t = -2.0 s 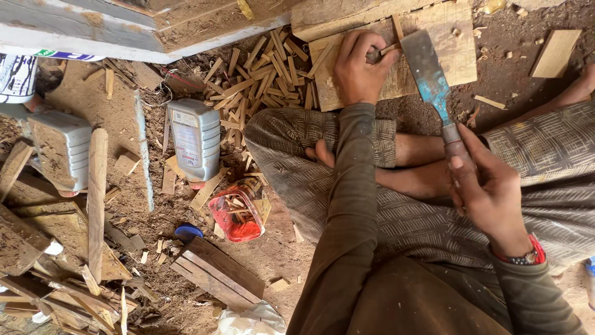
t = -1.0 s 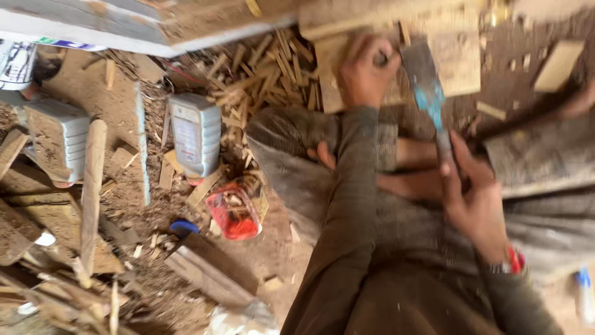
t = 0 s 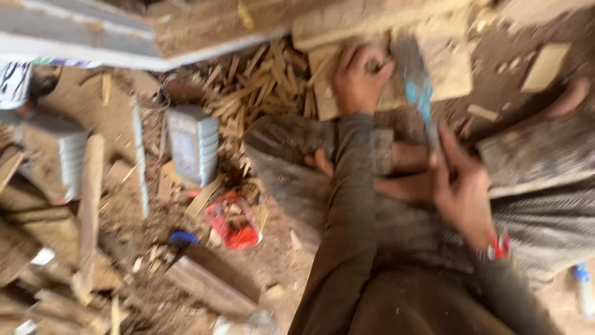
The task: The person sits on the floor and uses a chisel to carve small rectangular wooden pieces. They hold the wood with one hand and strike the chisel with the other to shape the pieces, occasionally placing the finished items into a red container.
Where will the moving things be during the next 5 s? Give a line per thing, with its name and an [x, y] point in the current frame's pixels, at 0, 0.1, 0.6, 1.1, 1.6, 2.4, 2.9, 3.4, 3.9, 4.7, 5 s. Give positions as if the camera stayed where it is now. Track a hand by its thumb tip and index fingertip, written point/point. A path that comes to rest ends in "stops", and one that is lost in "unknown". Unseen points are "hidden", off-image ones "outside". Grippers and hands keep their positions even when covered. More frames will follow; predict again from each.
wide chisel with blue-stained blade and wooden handle: [427, 116] [428, 113] [421, 104] [530, 133] outside outside [541, 151] [511, 134] [494, 123] hidden hidden
small rectangular wooden piece: hidden hidden hidden hidden [458, 215] [445, 235] hidden hidden hidden [443, 155] hidden
left hand: [393, 60]/[377, 64] [393, 61]/[377, 63] [392, 55]/[376, 60] [372, 60]/[365, 45] [434, 213]/[442, 190] [465, 258]/[457, 226] [312, 162]/[306, 156] [219, 181]/[211, 175] [258, 132]/[249, 132] [424, 144]/[422, 133] [262, 194]/[261, 194]
right hand: [437, 153]/[445, 123] [432, 153]/[440, 122] [423, 141]/[433, 111] [489, 190]/[505, 167] [485, 230]/[569, 229] [481, 237]/[525, 208] [473, 176]/[485, 171] [478, 159]/[492, 169] [469, 152]/[485, 170] [431, 146]/[432, 157] [432, 147]/[434, 155]

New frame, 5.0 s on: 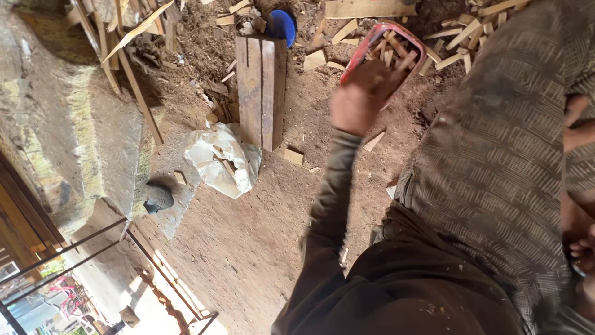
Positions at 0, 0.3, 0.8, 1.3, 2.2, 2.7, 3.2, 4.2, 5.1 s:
small rectangular wooden piece: hidden hidden hidden [348, 109] [350, 90] [351, 81] [378, 122] hidden [371, 137]
left hand: [395, 82]/[392, 81] [349, 79]/[356, 76] [354, 74]/[355, 72] [383, 105]/[383, 90] [372, 72]/[361, 72] [377, 81]/[375, 87] [431, 134]/[423, 83] [354, 94]/[353, 93] [393, 115]/[415, 95]
right hand: [589, 215]/[565, 221] [576, 218]/[562, 236] [575, 222]/[562, 241] [578, 226]/[564, 239] [584, 231]/[572, 249] [581, 228]/[566, 246] [586, 229]/[571, 249] [581, 229]/[566, 248] [579, 223]/[567, 239]

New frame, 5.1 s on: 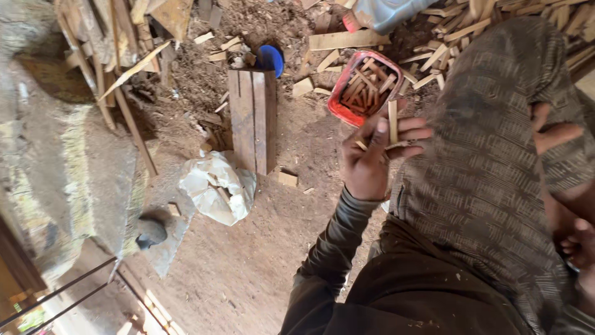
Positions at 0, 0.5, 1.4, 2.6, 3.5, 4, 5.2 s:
small rectangular wooden piece: [362, 146] [387, 157] hidden hidden hidden hidden outside
small rectangular wooden piece: [392, 122] [431, 123] hidden hidden hidden hidden hidden
small rectangular wooden piece: hidden hidden hidden hidden hidden [420, 127] outside
left hand: [380, 124]/[399, 105] [420, 140]/[424, 105] [341, 110]/[345, 105] [356, 102]/[344, 104] [375, 92]/[371, 85] [407, 108]/[416, 100] outside

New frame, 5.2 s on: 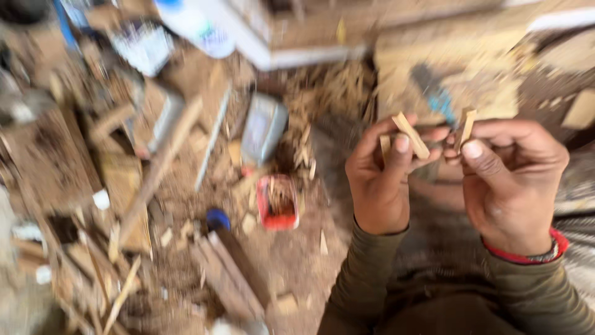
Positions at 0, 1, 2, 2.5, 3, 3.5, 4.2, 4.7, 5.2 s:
wide chisel with blue-stained blade and wooden handle: [450, 116] [450, 116] [450, 116] [450, 116] hidden hidden [457, 77] [495, 81] [559, 92]
small rectangular wooden piece: [467, 128] outside [566, 126] [535, 130] hidden hidden hidden hidden hidden
small rectangular wooden piece: [385, 148] [548, 147] [503, 144] [467, 141] hidden hidden [388, 81] [465, 64] [455, 37]
small rectangular wooden piece: [410, 136] outside [549, 125] [518, 129] hidden hidden hidden hidden hidden
left hand: [403, 140]/[409, 122] [592, 147]/[589, 124] [555, 129]/[544, 124] [506, 128]/[495, 126] [342, 157]/[344, 147] [281, 175]/[278, 176] [375, 80]/[387, 61] [460, 77]/[457, 53] [452, 47]/[445, 43]
right hand: [472, 143]/[475, 135] outside [561, 176]/[590, 148] [523, 186]/outside [303, 192]/[278, 151] [271, 223]/[258, 202] [465, 113]/[480, 94] [485, 120]/[502, 95] [524, 135]/[546, 115]

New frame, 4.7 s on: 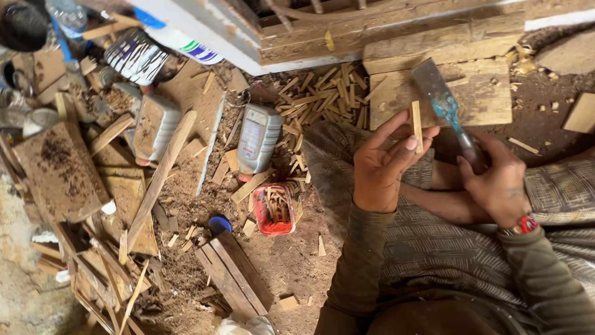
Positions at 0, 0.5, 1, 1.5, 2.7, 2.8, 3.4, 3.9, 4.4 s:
wide chisel with blue-stained blade and wooden handle: [457, 128] [518, 143] [508, 144] [513, 144] [475, 164] [471, 170] [469, 160] [459, 164] [458, 157]
small rectangular wooden piece: [416, 127] [422, 75] [423, 80] [423, 80] [423, 78] [421, 80] [424, 79] stops
left hand: [412, 141]/[409, 112] [420, 84]/[413, 80] [410, 92]/[407, 78] [420, 101]/[414, 80] [427, 98]/[418, 77] [425, 99]/[416, 78] [422, 98]/[417, 74] [420, 98]/[412, 71] [419, 99]/[418, 68]
right hand: [462, 158]/[474, 133] [504, 171]/[523, 149] [499, 171]/[518, 145] [506, 172]/[530, 139] [475, 206]/[490, 164] [471, 210]/[486, 169] [471, 196]/[483, 165] [464, 196]/[473, 166] [463, 191]/[471, 160]

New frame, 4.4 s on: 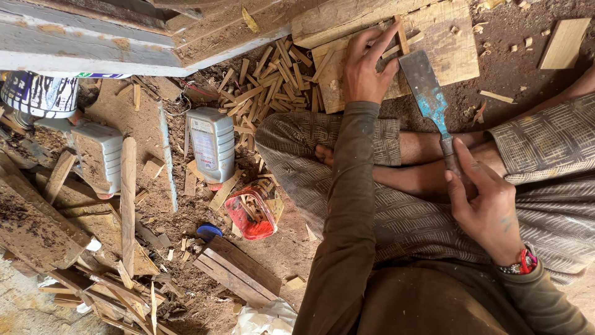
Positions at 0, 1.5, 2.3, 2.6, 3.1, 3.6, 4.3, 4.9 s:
wide chisel with blue-stained blade and wooden handle: [443, 130] [438, 119] [441, 126] [442, 119] [434, 114] [431, 104] [445, 122] [487, 115]
small rectangular wooden piece: [403, 35] [405, 31] [401, 36] [403, 25] [401, 21] [394, 19] [399, 34] [399, 38]
right hand: [450, 174]/[457, 139] [445, 164]/[451, 131] [447, 163]/[452, 130] [446, 160]/[452, 127] [440, 153]/[443, 120] [442, 149]/[447, 116] [451, 166]/[461, 128] [488, 163]/[503, 129]

